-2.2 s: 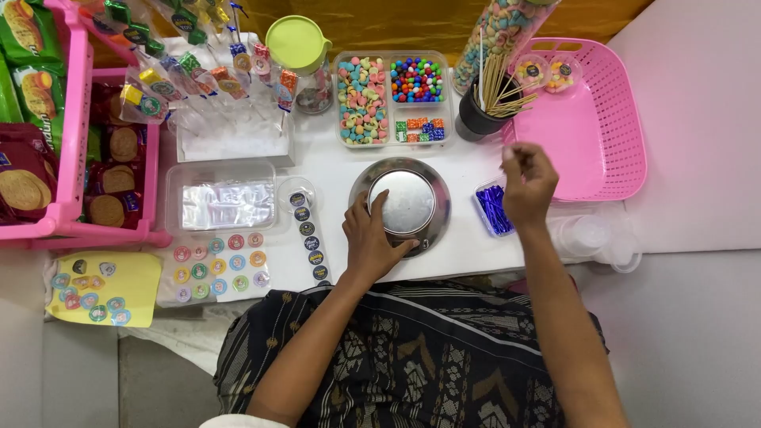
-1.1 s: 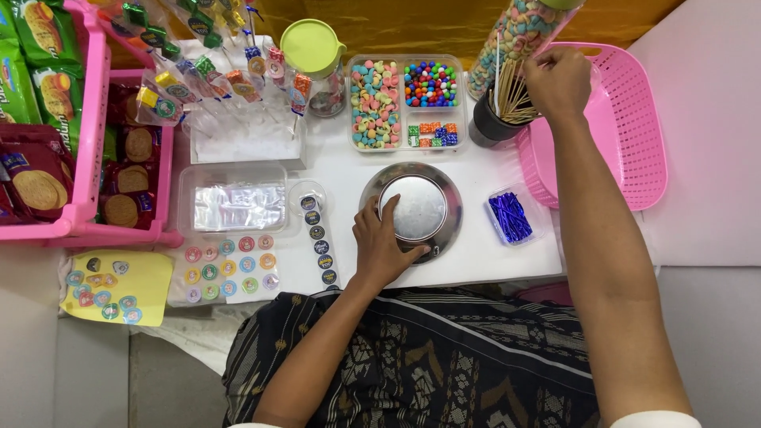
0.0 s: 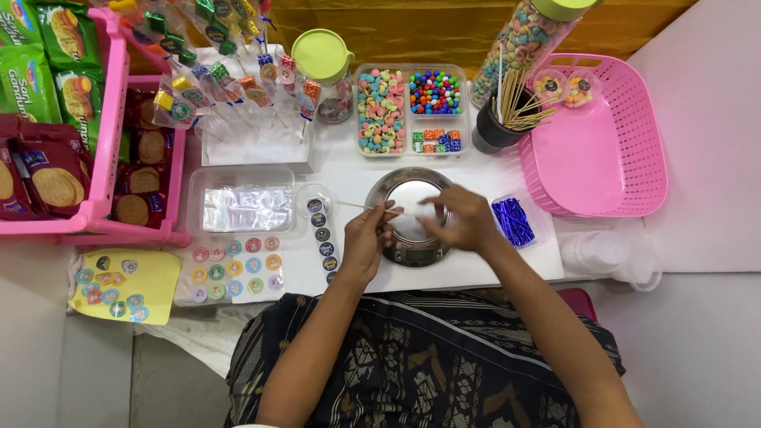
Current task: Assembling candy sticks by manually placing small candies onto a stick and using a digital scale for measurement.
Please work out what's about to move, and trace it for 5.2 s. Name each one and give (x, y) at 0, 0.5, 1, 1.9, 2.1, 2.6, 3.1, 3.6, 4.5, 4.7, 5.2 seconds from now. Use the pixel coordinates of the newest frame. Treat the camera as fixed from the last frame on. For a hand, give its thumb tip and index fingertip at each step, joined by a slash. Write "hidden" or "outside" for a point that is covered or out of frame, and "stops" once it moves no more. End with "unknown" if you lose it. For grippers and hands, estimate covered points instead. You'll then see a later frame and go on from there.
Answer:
wooden skewer: (371, 208) (399, 214) (405, 216) (407, 217) (407, 218) (412, 218) (415, 221) (418, 220) stops
green dice candy: hidden hidden hidden hidden hidden (448, 142) (435, 195) (432, 174) (432, 179) stops
left hand: (379, 201)/(392, 204) (405, 208)/(416, 215) (412, 211)/(422, 218) (414, 213)/(424, 221) (415, 214)/(425, 221) (420, 216)/(428, 226) (419, 224)/(425, 238) (419, 228)/(424, 242) stops
right hand: (419, 215)/(425, 204) (425, 138)/(434, 136) (426, 142)/(439, 136) (431, 138)/(427, 136) (435, 137)/(430, 136) (436, 143)/(429, 136) (436, 178)/(432, 189) (437, 158)/(429, 171) (437, 164)/(432, 173) stops

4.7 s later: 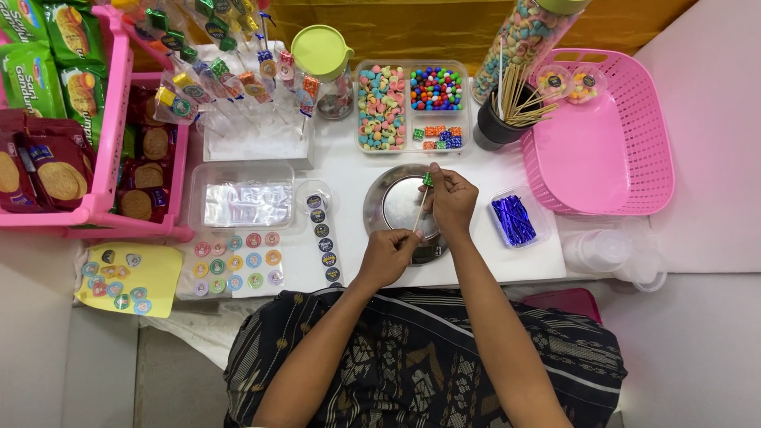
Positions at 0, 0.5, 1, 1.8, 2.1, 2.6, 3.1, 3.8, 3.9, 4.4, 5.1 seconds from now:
wooden skewer: (417, 221) (415, 221) (411, 223) (405, 220) (404, 221) (405, 219) (405, 219) (405, 227) (405, 230) (409, 236) (412, 234)
green dice candy: (428, 181) (425, 183) (419, 186) (410, 193) (409, 195) (408, 194) (407, 195) (402, 202) (405, 204) (409, 210) (412, 211)
left hand: (417, 235)/(420, 249) (416, 233)/(420, 247) (414, 230)/(418, 244) (407, 217)/(414, 243) (408, 215)/(413, 243) (409, 214)/(413, 244) (405, 209)/(407, 214) (401, 207)/(402, 205) (406, 207)/(406, 206) (414, 213)/(416, 217) (412, 218)/(417, 221)
right hand: (434, 166)/(428, 175) (429, 169)/(424, 176) (420, 174)/(419, 177) (412, 193)/(408, 181) (411, 196)/(407, 185) (412, 197)/(409, 185) (410, 198)/(407, 186) (414, 195)/(405, 181) (418, 190)/(409, 182) (411, 194)/(409, 196) (413, 194)/(410, 196)

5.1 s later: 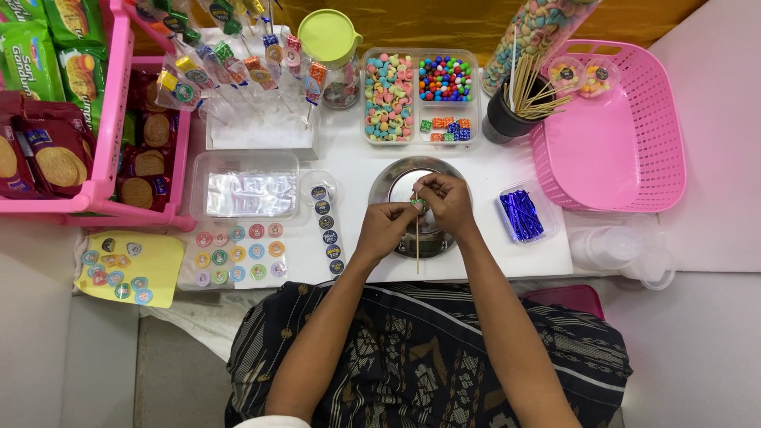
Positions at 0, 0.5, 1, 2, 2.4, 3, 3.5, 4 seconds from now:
right hand: (418, 186)/(416, 188) (430, 171)/(421, 171) (457, 131)/(452, 130) (450, 132)/(448, 124) (435, 135)/(431, 131) (448, 137)/(449, 132) (450, 138)/(447, 137) (450, 134)/(444, 127)

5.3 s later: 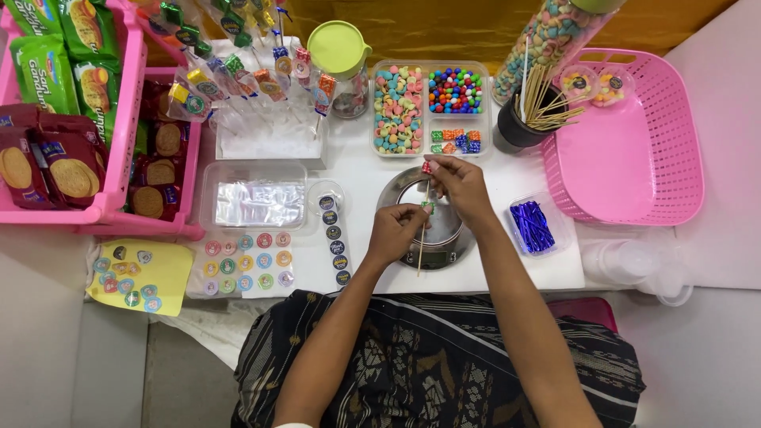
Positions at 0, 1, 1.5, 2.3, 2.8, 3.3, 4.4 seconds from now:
red dice candy: (428, 168) (423, 178) (419, 183) (416, 192) (417, 191) (416, 194) (419, 197)
left hand: (430, 211)/(432, 218) (426, 210)/(426, 215) (424, 207)/(425, 212) (417, 204)/(419, 209) (415, 197)/(417, 203) (419, 200)/(418, 204) (421, 203)/(421, 205)
right hand: (432, 164)/(428, 158) (428, 173)/(424, 169) (422, 179)/(419, 176) (417, 187)/(416, 184) (417, 188)/(416, 184) stops

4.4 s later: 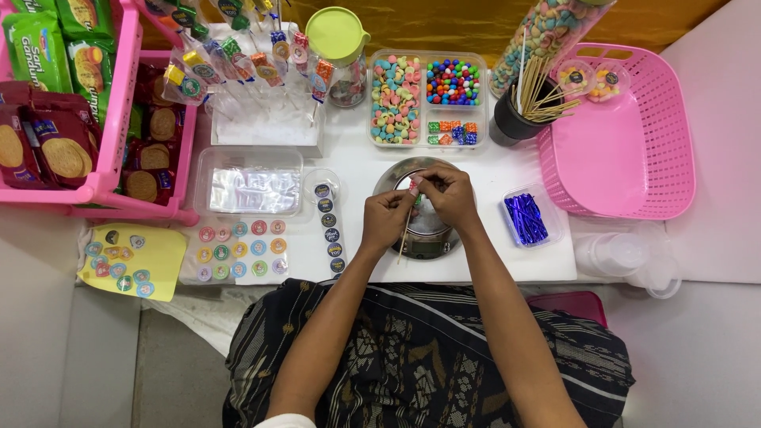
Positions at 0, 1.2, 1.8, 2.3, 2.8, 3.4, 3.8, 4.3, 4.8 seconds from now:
orange dice candy: hidden hidden hidden (467, 120) (423, 164) (417, 164) (415, 168) stops
right hand: (416, 181)/(414, 180) (474, 132)/(467, 129) (477, 128)/(478, 123) (469, 124)/(476, 118) (422, 162)/(423, 157) (415, 165)/(419, 157) (413, 167)/(420, 163) (414, 162)/(419, 161) (409, 169)/(417, 165)

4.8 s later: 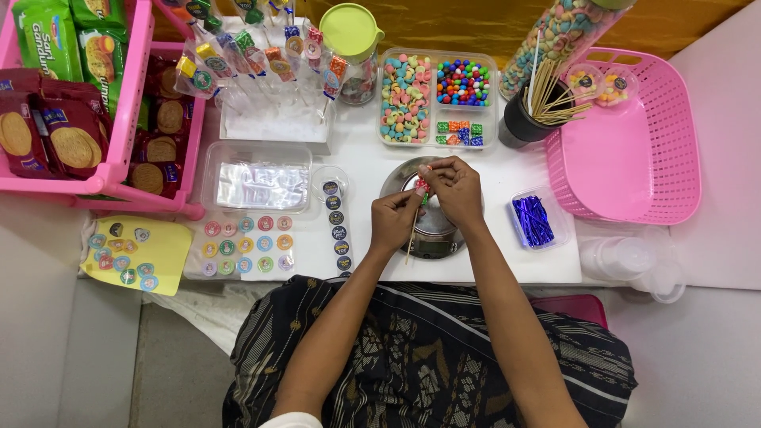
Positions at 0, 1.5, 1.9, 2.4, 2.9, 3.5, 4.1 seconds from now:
wooden skewer: (414, 220) (416, 224) (416, 221) (414, 223) (416, 220) (428, 234) (433, 227)
green dice candy: (424, 200) (428, 205) (426, 201) (425, 202) (426, 200) (430, 215) (429, 209)
red dice candy: (422, 185) (429, 191) (428, 188) (425, 188) (426, 187) (431, 203) (425, 198)
orange dice candy: (424, 170) (433, 175) (430, 173) (426, 176) (427, 175) (430, 192) (420, 188)
left hand: (423, 193)/(424, 191) (427, 198)/(427, 197) (426, 197)/(426, 196) (424, 195)/(425, 194) (424, 193)/(425, 194) (422, 206)/(415, 173) (430, 219)/(414, 184)
right hand: (421, 169)/(429, 166) (439, 167)/(430, 158) (433, 166)/(427, 164) (429, 170)/(425, 167) (428, 211)/(425, 166) (433, 228)/(425, 184) (443, 232)/(445, 194)

